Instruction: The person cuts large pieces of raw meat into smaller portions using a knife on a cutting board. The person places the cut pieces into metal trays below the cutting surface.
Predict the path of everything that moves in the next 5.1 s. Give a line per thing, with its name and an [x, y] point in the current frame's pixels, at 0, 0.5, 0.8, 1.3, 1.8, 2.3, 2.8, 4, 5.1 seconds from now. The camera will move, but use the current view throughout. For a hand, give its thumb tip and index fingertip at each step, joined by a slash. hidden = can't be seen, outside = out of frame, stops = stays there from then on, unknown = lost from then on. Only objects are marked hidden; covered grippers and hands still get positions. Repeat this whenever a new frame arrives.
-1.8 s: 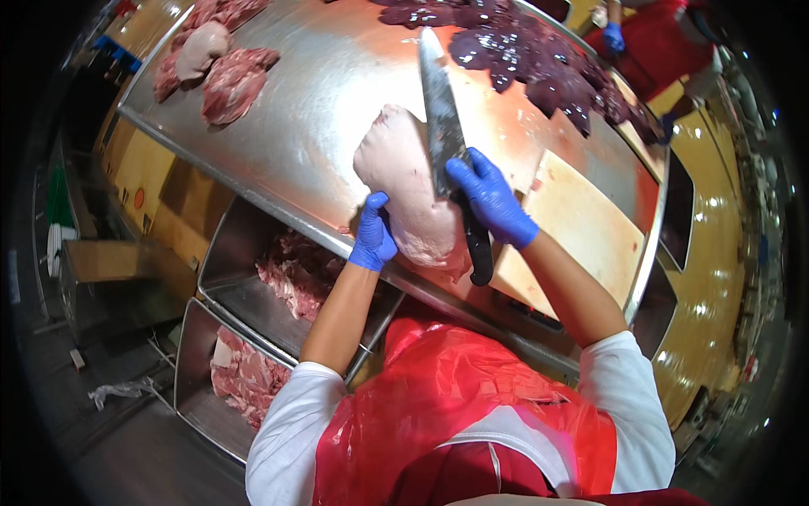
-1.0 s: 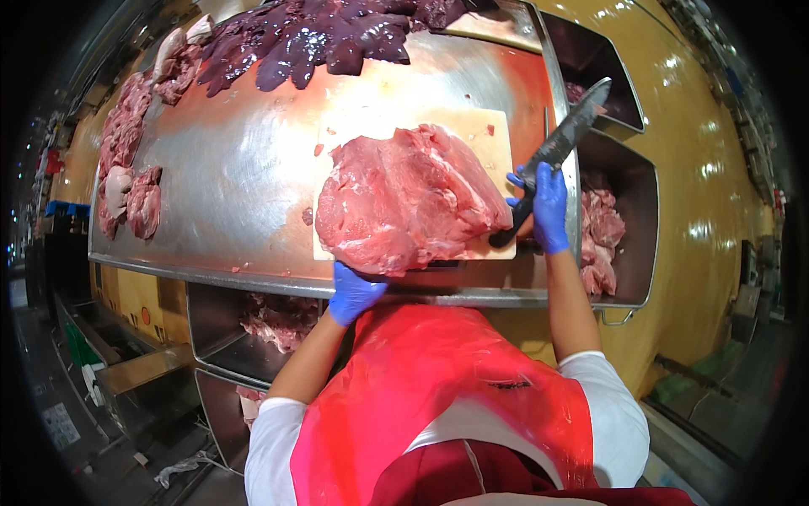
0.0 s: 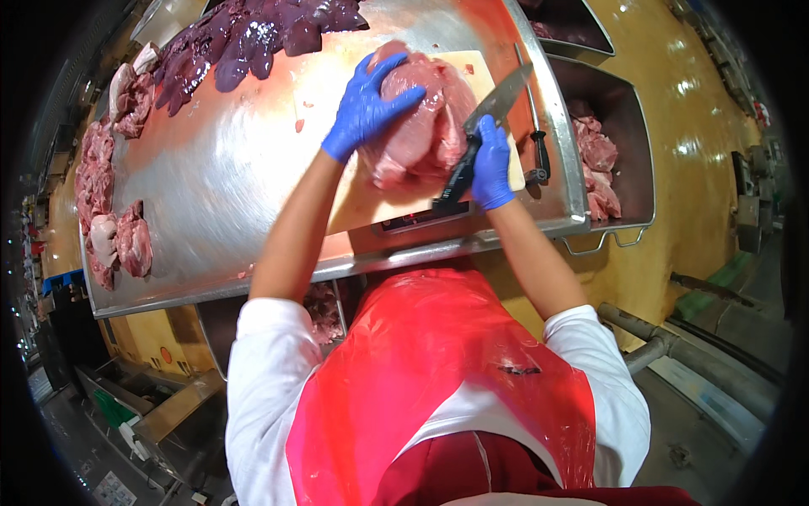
large black-handled knife: [480, 129] [505, 76] [493, 78] [462, 114] [382, 133] [457, 196] [371, 151] [467, 117] [410, 128]
large skin-on pork cut: [415, 120] [424, 111] [417, 117] [406, 117] [410, 108] [411, 113] [398, 114] [400, 114] [412, 111]
left hand: [418, 95]/[400, 58] [379, 86]/[368, 63] [367, 137]/[351, 117] [340, 163]/[336, 162] [349, 148]/[346, 147] [344, 160]/[336, 141] [334, 150]/[329, 155] [381, 64]/[373, 52] [402, 193]/[391, 188]
right hand: [487, 118]/[476, 120] [503, 66]/[495, 68] [493, 79]/[489, 81] [471, 143]/[472, 146] [409, 164]/[402, 125] [496, 238]/[479, 183] [402, 181]/[369, 138] [449, 129]/[456, 121] [454, 184]/[438, 132]

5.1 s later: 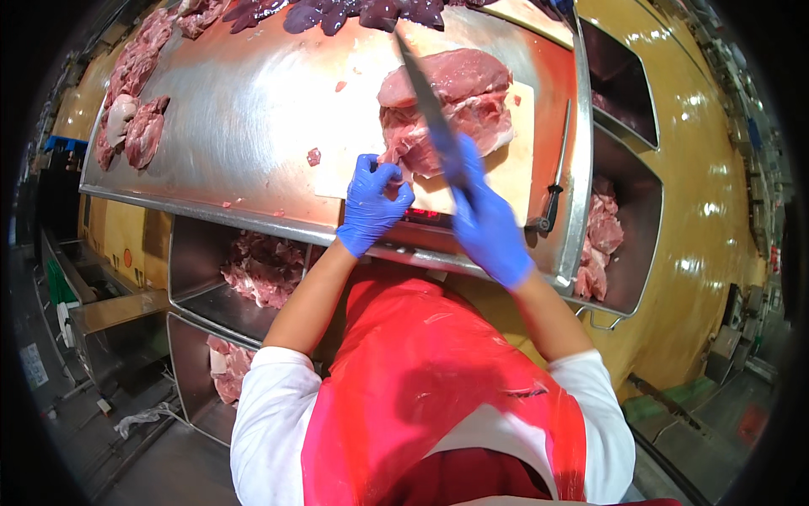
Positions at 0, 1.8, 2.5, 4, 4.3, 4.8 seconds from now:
large black-handled knife: [437, 124] [407, 136] [551, 130] [522, 190] [422, 120] [494, 196]
left hand: [406, 186]/[397, 178] [228, 283]/[225, 278] [243, 188]/[243, 189] [421, 169]/[416, 161] [414, 183]/[408, 177] [416, 178]/[409, 173]
right hand: [458, 193]/[463, 136] [433, 194]/[429, 135] [542, 132]/[560, 107] [568, 210]/[538, 179] [446, 170]/[445, 120] [551, 227]/[514, 189]

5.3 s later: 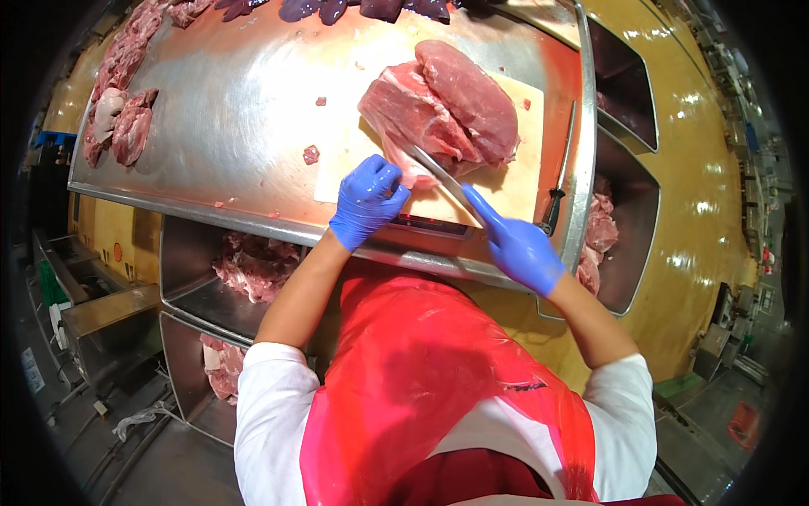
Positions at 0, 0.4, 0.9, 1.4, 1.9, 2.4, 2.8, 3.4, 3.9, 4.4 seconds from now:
large black-handled knife: [455, 190] [400, 113] [415, 69] [401, 179] [394, 180] [563, 153] [487, 120] [424, 112] [504, 173] [471, 216]
small pink meat strip: hidden hidden [365, 125] [364, 109] [341, 91] hidden hidden hidden hidden hidden
left hand: [403, 181]/[394, 179] [346, 155]/[339, 156] [359, 140]/[353, 108] [347, 112]/[343, 105] [325, 88]/[322, 82] [232, 263]/[218, 253] [416, 55]/[408, 43] [419, 170]/[421, 161] [410, 167]/[394, 150] [358, 156]/[347, 150]
right hand: [495, 234]/[471, 189] [433, 176]/[426, 116] [411, 128]/[436, 67] [411, 258]/[409, 185] [402, 244]/[403, 181] [552, 91]/[542, 96] [485, 114]/[475, 114] [453, 177]/[457, 129] [529, 240]/[528, 190] [521, 273]/[491, 225]

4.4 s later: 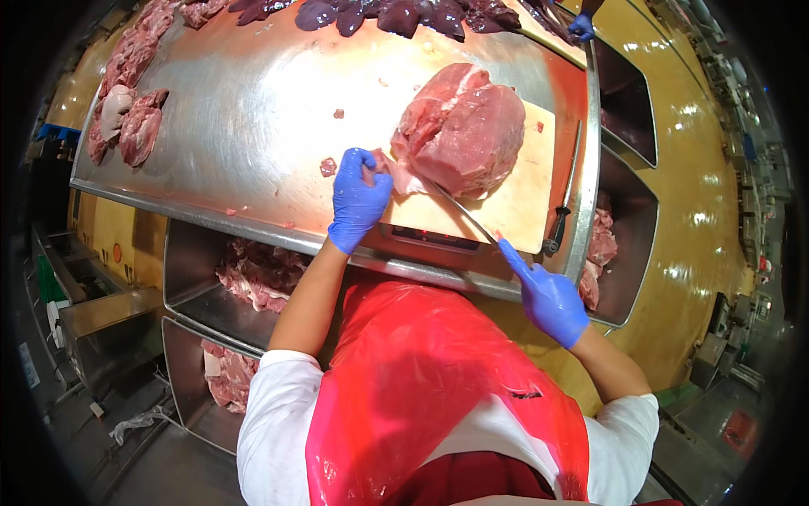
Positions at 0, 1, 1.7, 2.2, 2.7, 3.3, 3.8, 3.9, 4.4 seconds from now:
large black-handled knife: [487, 234] [589, 223] [517, 218] [639, 321] [471, 162] [465, 115] [253, 116] [266, 117] [422, 36]
large skin-on pork cut: [459, 132] [459, 132] [460, 147] [620, 273] [602, 257] stops
marbled boneless pork cut: [142, 128] [142, 128] [142, 128] [142, 128] [142, 128] [146, 124] [209, 148] [223, 150] [296, 70]
fatty meat trimming: [399, 176] [231, 221] hidden hidden hidden hidden hidden hidden hidden
left hand: [378, 173]/[369, 166] [234, 241]/[222, 247] [479, 93]/[481, 94] [635, 277]/[643, 235] [305, 184]/[310, 188] [144, 123]/[132, 120] [199, 191]/[204, 174] [232, 174]/[251, 155] [318, 139]/[328, 112]
right hand: [532, 288]/[506, 243] [607, 263]/[609, 246] [514, 228]/[507, 216] [639, 319]/[638, 317] [479, 189]/[486, 201] [463, 136]/[463, 143] [247, 120]/[250, 126] [262, 121]/[263, 126] [419, 61]/[395, 52]

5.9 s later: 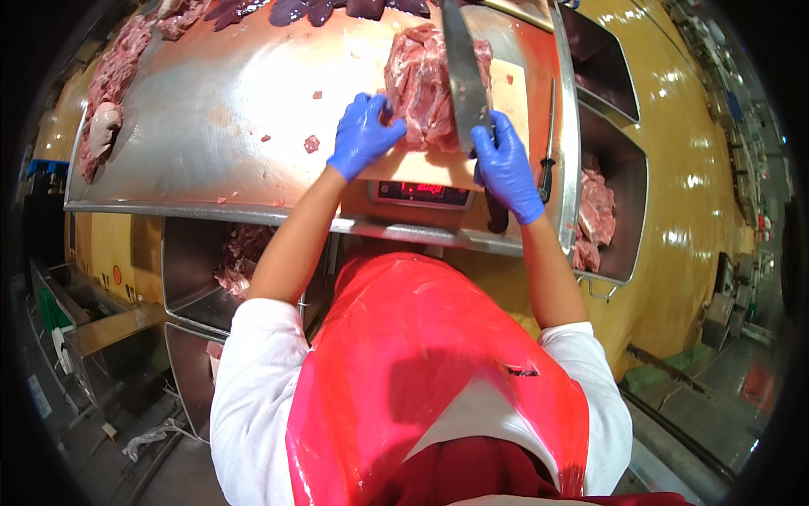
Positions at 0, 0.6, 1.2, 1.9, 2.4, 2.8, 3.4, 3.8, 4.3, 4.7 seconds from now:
large black-handled knife: [473, 108] [546, 68] [523, 125] [514, 55] [485, 110] [500, 74] [423, 142] [411, 98] [491, 177] [484, 148]
long pink meat trimming: hidden hidden hidden hidden hidden hidden [401, 156] [367, 144] [330, 154] [226, 230]
left hand: [398, 123]/[386, 113] [367, 99]/[344, 82] [302, 97]/[308, 90] [413, 151]/[375, 116] [418, 43]/[407, 42] [415, 143]/[409, 127] [389, 170]/[384, 160] [343, 139]/[339, 131] [302, 160]/[295, 155] [201, 247]/[203, 245]
right hand: [475, 131]/[478, 117] [532, 85]/[532, 77] [510, 134]/[509, 131] [508, 52]/[505, 56] [477, 131]/[477, 126] [489, 77]/[487, 79] [477, 174]/[449, 140] [438, 149]/[434, 88] [568, 217]/[520, 177] [513, 201]/[509, 151]

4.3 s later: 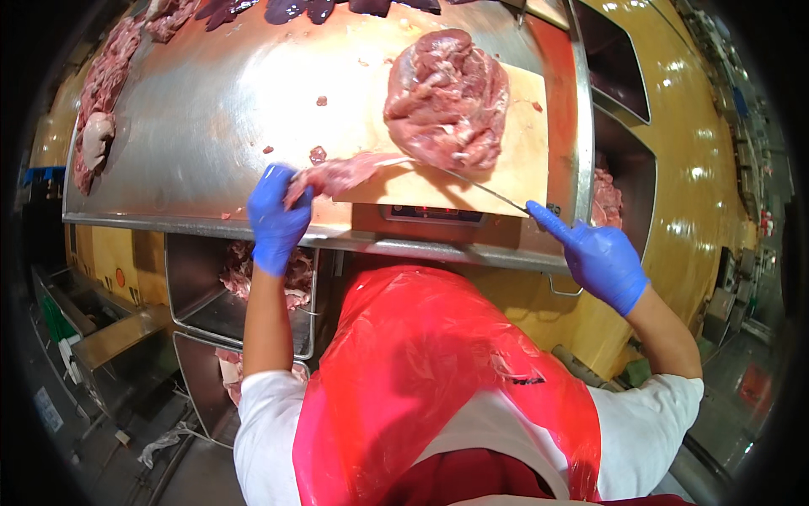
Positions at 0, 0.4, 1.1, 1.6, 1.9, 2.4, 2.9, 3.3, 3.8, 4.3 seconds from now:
large black-handled knife: [506, 202] [497, 169] [483, 179] [524, 102] [510, 107] [433, 107] [466, 225] [546, 156] [278, 240] [366, 108]
marbled boneless pork cut: [446, 101] [446, 101] [427, 103] [442, 132] [441, 126] [457, 115] [425, 105] [398, 147] [222, 343] [261, 391]
long pink meat trimming: [335, 176] [230, 249] hidden hidden hidden hidden hidden hidden hidden hidden
left hand: [305, 183]/[298, 179] [206, 268]/[207, 265] [452, 40]/[455, 42] [423, 152]/[391, 99] [430, 156]/[420, 112] [438, 159]/[428, 129] [326, 65]/[347, 57] [284, 170]/[304, 145] [218, 451]/[204, 428] [277, 347]/[272, 340]
right hand: [581, 246]/[536, 205] [527, 230]/[526, 178] [484, 190]/[476, 184] [521, 102]/[517, 101] [518, 126]/[524, 103] [458, 157]/[453, 104] [504, 286]/[504, 235] [550, 183]/[544, 188] [273, 288]/[270, 283] [377, 152]/[391, 148]

